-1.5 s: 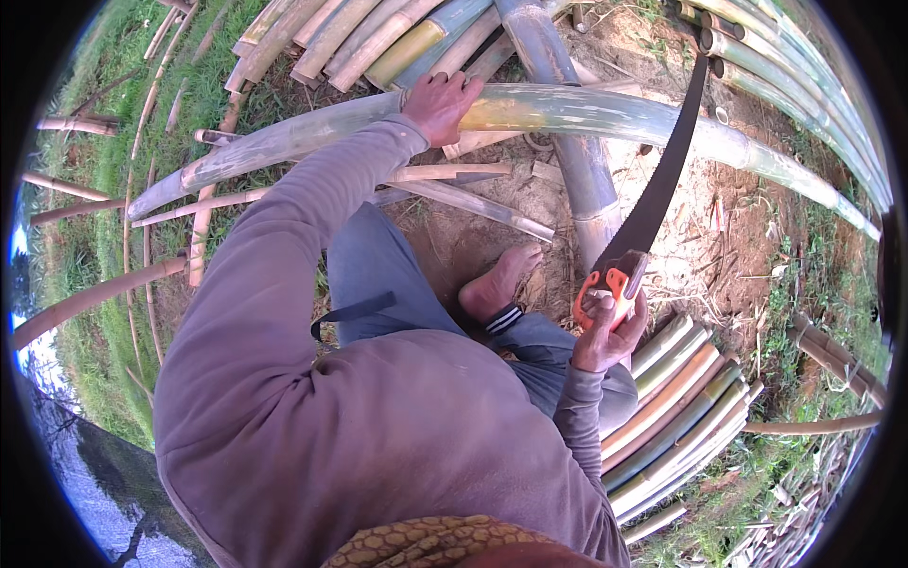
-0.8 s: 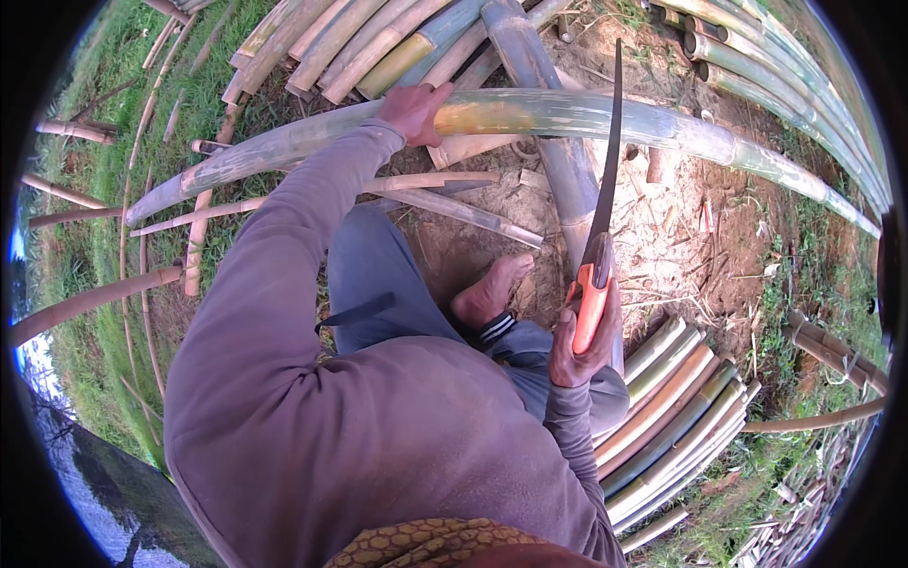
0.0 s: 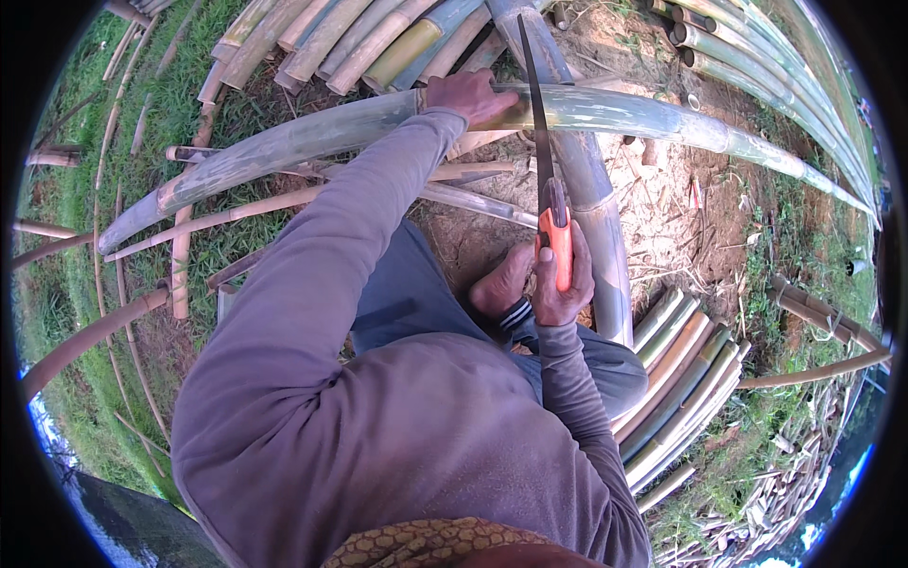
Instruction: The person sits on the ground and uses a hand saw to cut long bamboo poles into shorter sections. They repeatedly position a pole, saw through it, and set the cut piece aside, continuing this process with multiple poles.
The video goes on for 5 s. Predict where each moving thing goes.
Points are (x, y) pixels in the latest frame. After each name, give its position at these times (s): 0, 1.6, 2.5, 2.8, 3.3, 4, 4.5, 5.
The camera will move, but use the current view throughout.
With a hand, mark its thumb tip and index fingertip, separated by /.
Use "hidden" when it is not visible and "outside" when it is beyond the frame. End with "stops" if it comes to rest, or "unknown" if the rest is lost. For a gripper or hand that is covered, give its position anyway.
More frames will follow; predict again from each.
hand saw with orange handle: (548, 177) (547, 135) (557, 150) (617, 140) (647, 133) (650, 207) (641, 140) (640, 109)
long green bamboo pole: (546, 108) (525, 102) (537, 112) (577, 113) (602, 108) stops
left hand: (518, 103)/(483, 85) (502, 94)/(479, 62) (227, 151)/(245, 140) (281, 128)/(297, 122) (432, 128)/(394, 110) (508, 124)/(507, 79) (512, 120)/(511, 78) (515, 121)/(515, 76)
right hand: (543, 248)/(574, 224) (547, 199)/(567, 183) (559, 226)/(583, 207) (621, 206)/(633, 193) (659, 177)/(664, 162) (656, 265)/(655, 264) (650, 195)/(650, 198) (652, 158)/(651, 165)

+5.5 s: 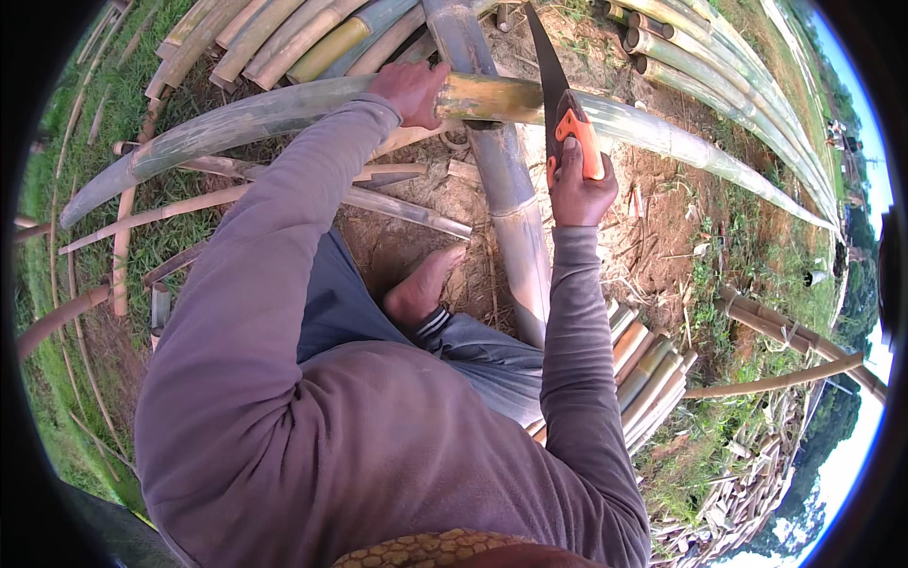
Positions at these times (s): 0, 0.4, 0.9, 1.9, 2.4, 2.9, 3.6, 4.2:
hand saw with orange handle: (562, 102) (557, 222) (557, 255) (555, 150) (559, 105) (556, 109) (564, 196) (561, 159)
right hand: (566, 152)/(565, 165) (563, 288)/(562, 294) (557, 321)/(560, 317) (561, 211)/(560, 213) (571, 151)/(567, 162) (577, 153)/(575, 158) (577, 269)/(577, 266) (574, 221)/(576, 220)

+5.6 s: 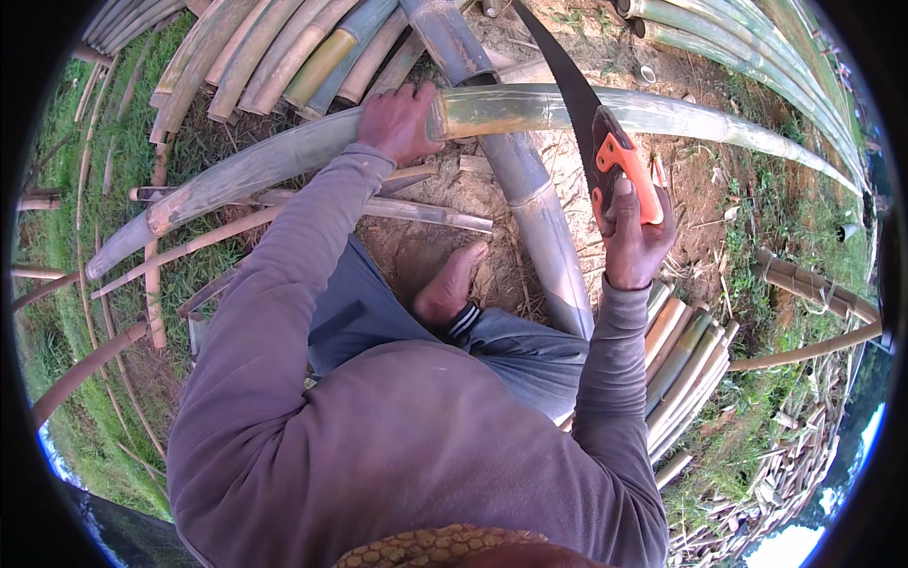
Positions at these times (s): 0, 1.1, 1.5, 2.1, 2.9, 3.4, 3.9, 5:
hand saw with orange handle: (593, 125) (581, 177) (576, 178) (574, 133) (571, 119) (590, 242) (590, 240) (589, 222)
long green bamboo pole: (546, 108) (553, 119) (543, 119) (543, 118) (540, 113) (529, 115) stops
left hand: (432, 144)/(425, 90) (540, 117)/(502, 96) (541, 112)/(500, 92) (549, 114)/(504, 96) (408, 152)/(402, 83) (396, 162)/(389, 110) (395, 162)/(388, 109) (396, 154)/(390, 100)
right hand: (620, 183)/(616, 184) (590, 246)/(603, 223) (583, 248)/(600, 223) (587, 200)/(600, 181) (585, 163)/(595, 147) (605, 301)/(613, 273) (607, 313)/(619, 284) (607, 275)/(614, 252)

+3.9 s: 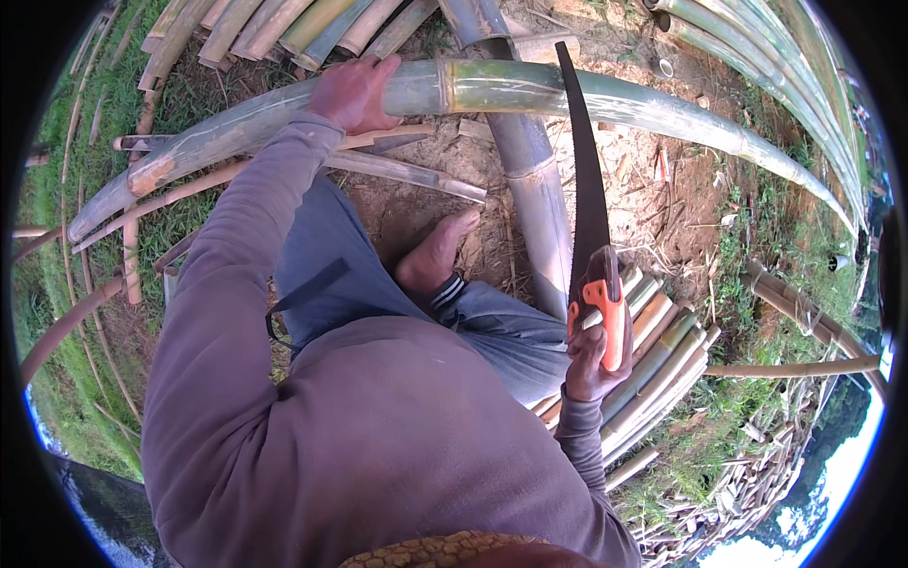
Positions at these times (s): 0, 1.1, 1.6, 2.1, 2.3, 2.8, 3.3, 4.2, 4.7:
hand saw with orange handle: (592, 227) (593, 208) (591, 148) (583, 59) (586, 208) (581, 140) (578, 78) (581, 172) (578, 217)
right hand: (601, 306)/(615, 276) (606, 267)/(615, 243) (602, 213)/(612, 196) (599, 98)/(598, 111) (599, 277)/(599, 275) (595, 197)/(595, 197) (593, 120)/(589, 128) (595, 221)/(594, 218) (580, 275)/(583, 271)

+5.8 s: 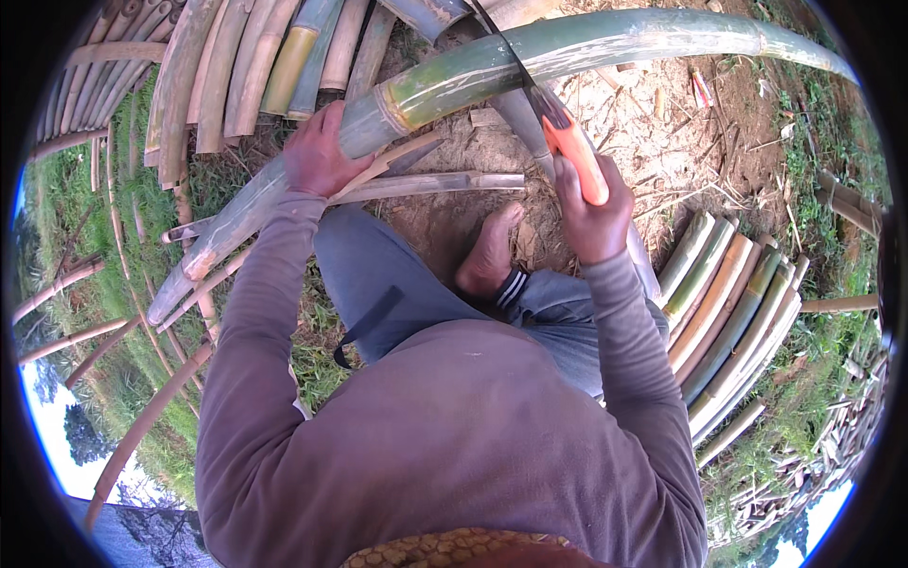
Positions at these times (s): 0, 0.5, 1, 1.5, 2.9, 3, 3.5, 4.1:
hand saw with orange handle: (539, 97) (532, 96) (532, 91) (566, 191) (564, 208) (547, 150) (523, 86) (572, 230)
long green bamboo pole: (504, 62) (505, 82) (498, 71) (500, 68) (491, 66) (493, 64) (495, 60) (644, 39)
left hand: (367, 152)/(341, 101) (376, 172)/(350, 123) (368, 167)/(345, 112) (364, 165)/(344, 108) (352, 168)/(344, 112) (353, 164)/(348, 109) stops
right hand: (557, 179)/(572, 174) (542, 164)/(556, 163) (548, 164)/(558, 160) (578, 258)/(590, 248) (561, 252)/(569, 238) (551, 215)/(562, 202) (542, 179)/(549, 171) (581, 325)/(593, 318)

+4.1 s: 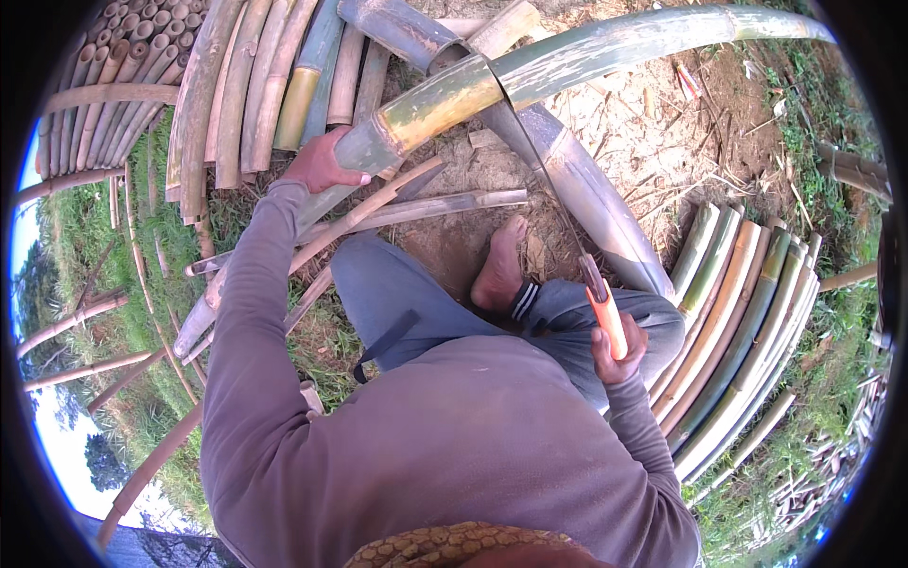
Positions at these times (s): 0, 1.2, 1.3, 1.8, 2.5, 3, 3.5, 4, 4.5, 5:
hand saw with orange handle: (575, 234) (658, 256) stops
long green bamboo pole: (624, 41) (719, 41) (719, 41) (719, 41) (719, 41) (719, 41) (719, 41) (719, 41) (719, 41) (739, 40)
green bamboo section with yellow end: (340, 168) (324, 200) (321, 199) (355, 227) (444, 73) (524, 38) (303, 23) (237, 45) (231, 37) (231, 37)
left hand: (365, 181)/(360, 134) (250, 251)/(264, 243) (241, 254)/(255, 240) (262, 267)/(277, 242) (469, 92)/(462, 90) (492, 102)/(464, 77) (301, 239)/(296, 221) (203, 180)/(208, 183) (272, 113)/(238, 123) (568, 125)/(567, 48)
right hand: (592, 327)/(604, 320) (494, 125)/(471, 68) (491, 119)/(463, 66) (656, 215)/(664, 154) (664, 389)/(703, 362) (584, 325)/(604, 280) (281, 212)/(300, 181) (493, 269)/(504, 237) (528, 287)/(542, 262) (539, 294)/(549, 274)

